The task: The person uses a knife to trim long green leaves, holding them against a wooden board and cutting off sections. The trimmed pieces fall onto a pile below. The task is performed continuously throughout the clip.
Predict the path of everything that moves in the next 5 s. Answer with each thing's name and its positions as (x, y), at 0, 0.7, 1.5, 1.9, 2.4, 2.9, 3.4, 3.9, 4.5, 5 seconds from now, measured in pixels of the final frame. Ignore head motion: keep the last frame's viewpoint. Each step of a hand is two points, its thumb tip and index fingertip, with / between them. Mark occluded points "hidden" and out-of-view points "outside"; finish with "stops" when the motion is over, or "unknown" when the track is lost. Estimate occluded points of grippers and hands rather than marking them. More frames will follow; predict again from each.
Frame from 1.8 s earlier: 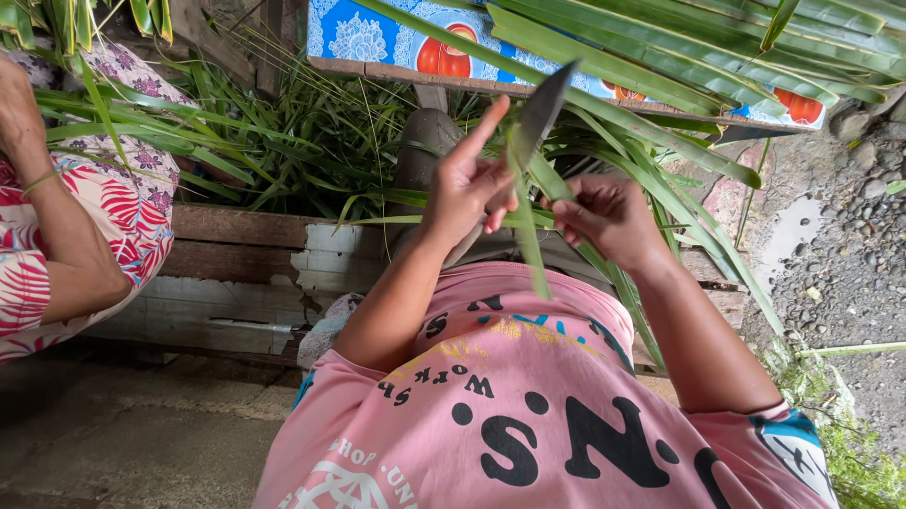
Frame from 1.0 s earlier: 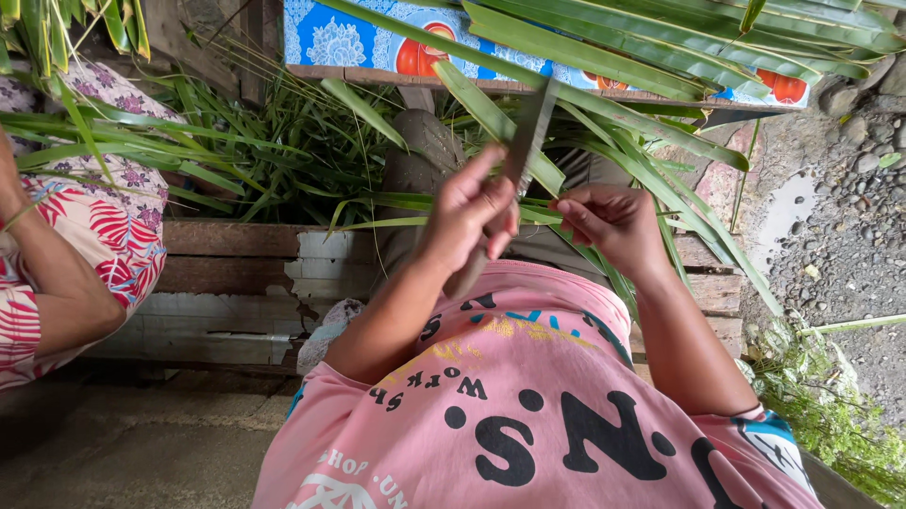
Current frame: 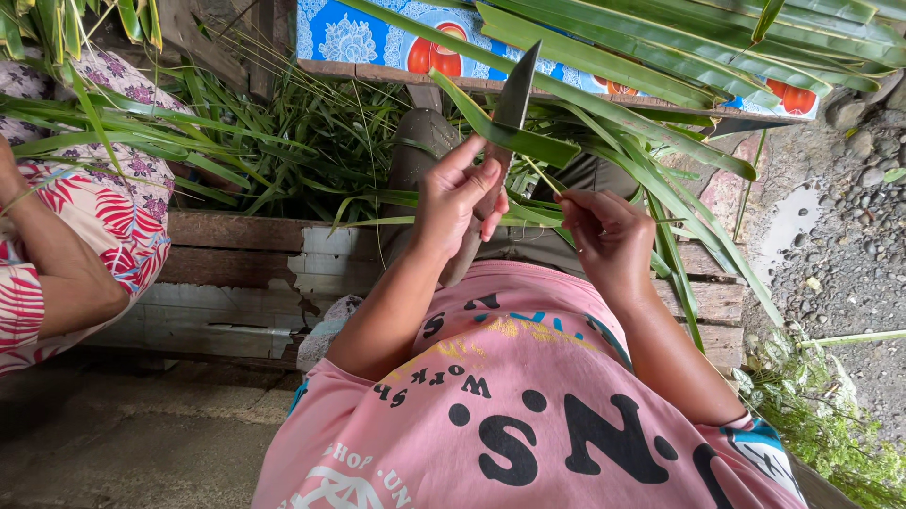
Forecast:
knife with wooden handle: (497, 156) (501, 156) (487, 142) (519, 158) (559, 200) (549, 191) (529, 183) (506, 158) (510, 170) (514, 170)
palm leaflet with thin yellow midrib: (549, 184) (543, 183) (577, 175) (552, 172) (551, 121) (538, 121) (524, 113) (543, 161) (557, 161) (549, 168)
left hand: (494, 167)/(496, 129) (505, 161)/(499, 106) (488, 152)/(475, 102) (530, 174)/(519, 114) (561, 199)/(569, 138) (548, 196)/(555, 142) (532, 182)/(533, 127) (508, 161)/(505, 115) (509, 176)/(498, 117) (514, 175)/(511, 126)
right hand: (566, 200)/(560, 200) (556, 202)/(552, 212) (593, 207)/(588, 217) (572, 197)/(568, 206) (571, 153)/(571, 171) (572, 171)/(569, 182) (564, 167)/(556, 167) (555, 176)/(549, 176) (581, 183)/(575, 180) (566, 184)/(560, 182)

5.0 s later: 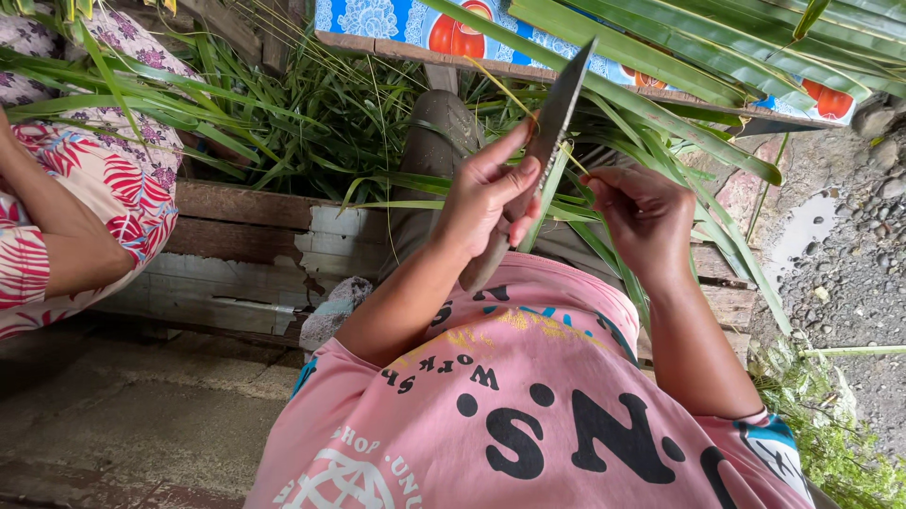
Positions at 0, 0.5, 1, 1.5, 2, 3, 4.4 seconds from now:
knife with wooden handle: (538, 160) (459, 116) (539, 160) (553, 176) (555, 187) (541, 185) (586, 157)
palm leaflet with thin yellow midrib: (573, 160) (572, 154) (576, 166) (535, 123) (544, 113) (523, 130) (344, 81)
left hand: (538, 164)/(538, 113) (462, 117)/(443, 66) (539, 168)/(542, 116) (551, 179)/(557, 134) (558, 189)/(562, 130) (539, 200)/(535, 152) (351, 94)/(366, 105)
right hand: (591, 177)/(584, 174) (616, 196)/(607, 193) (594, 187)/(587, 184) (589, 182)/(582, 184) (585, 168)/(574, 164) (543, 154)/(537, 160) (611, 137)/(603, 119)

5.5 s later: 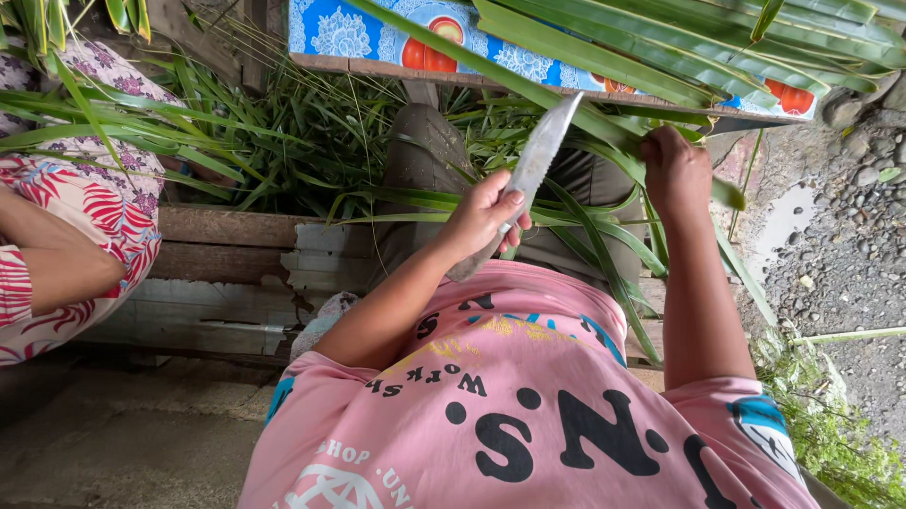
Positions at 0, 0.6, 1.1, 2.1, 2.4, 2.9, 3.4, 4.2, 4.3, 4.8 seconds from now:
knife with wooden handle: (521, 187) (545, 209) (536, 225) (528, 227) (500, 180) (530, 187) (546, 191) (537, 172) (524, 159) (543, 180)
long green palm leaflet: (583, 116) (519, 122) (525, 125) (523, 128) (506, 122) (526, 125) (540, 123) (534, 118) (517, 114) (536, 130)
left hand: (521, 195)/(530, 194) (536, 223)/(543, 172) (523, 232)/(541, 184) (519, 230)/(540, 188) (497, 198)/(499, 142) (524, 202)/(526, 146) (546, 204)/(543, 149) (536, 185)/(531, 131) (519, 175)/(509, 120) (541, 196)/(531, 139)
right hand: (648, 143)/(648, 143) (563, 192)/(556, 192) (551, 208)/(552, 202) (557, 212)/(552, 215) (551, 215)/(547, 230) (551, 180)/(553, 190) (558, 165)/(557, 171) (561, 165)/(565, 177) (565, 176)/(566, 184) (550, 153)/(550, 156)

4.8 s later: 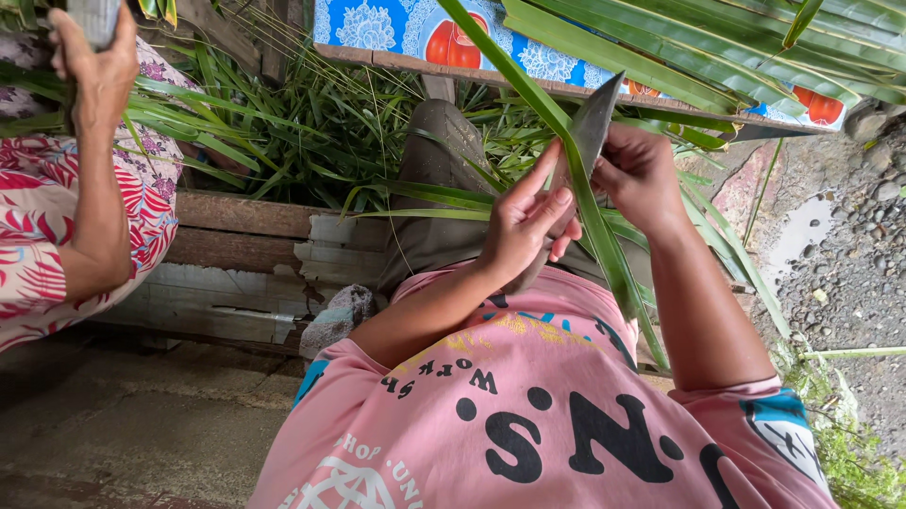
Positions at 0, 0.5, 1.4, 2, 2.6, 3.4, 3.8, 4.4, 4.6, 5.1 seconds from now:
knife with wooden handle: (566, 181) (530, 146) (518, 120) (561, 169) (544, 155) (532, 137) (529, 139) (516, 117) (508, 107) (509, 108)
long green palm leaflet: (562, 130) (560, 127) (554, 119) (557, 126) (544, 122) (525, 113) (532, 102) (510, 94) (506, 86) (503, 87)
left hand: (563, 196)/(556, 139) (529, 159)/(516, 108) (518, 147)/(496, 89) (554, 188)/(547, 135) (542, 175)/(531, 119) (531, 164)/(516, 99) (524, 162)/(504, 88) (514, 146)/(493, 80) (509, 136)/(485, 69) (512, 136)/(487, 71)
right hand: (573, 154)/(573, 156) (594, 168)/(591, 167) (571, 159)/(559, 132) (577, 152)/(570, 156) (569, 170)/(565, 154) (561, 162)/(558, 131) (566, 143)/(559, 146) (541, 148)/(540, 115) (538, 116)/(531, 122) (538, 150)/(535, 113)

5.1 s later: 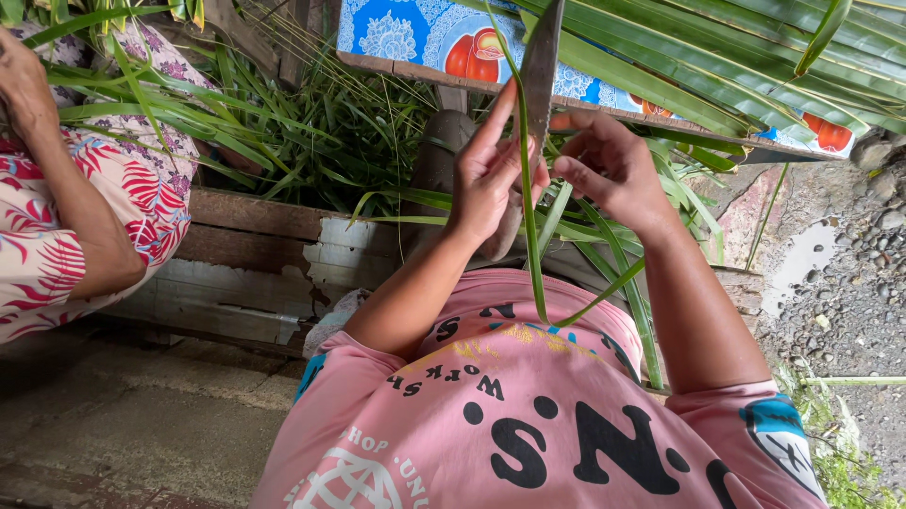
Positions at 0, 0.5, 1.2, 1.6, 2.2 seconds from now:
knife with wooden handle: (529, 122) (524, 124) (488, 110) (598, 184) (583, 185)
long green palm leaflet: (524, 102) (561, 139) (634, 146) (598, 128) (553, 142)
left hand: (531, 149)/(509, 85) (524, 144)/(509, 86) (490, 120)/(466, 68) (593, 197)/(592, 125) (581, 195)/(582, 133)
right hand: (555, 163)/(553, 128) (582, 166)/(575, 170) (664, 165)/(656, 170) (601, 153)/(603, 161) (610, 176)/(603, 179)

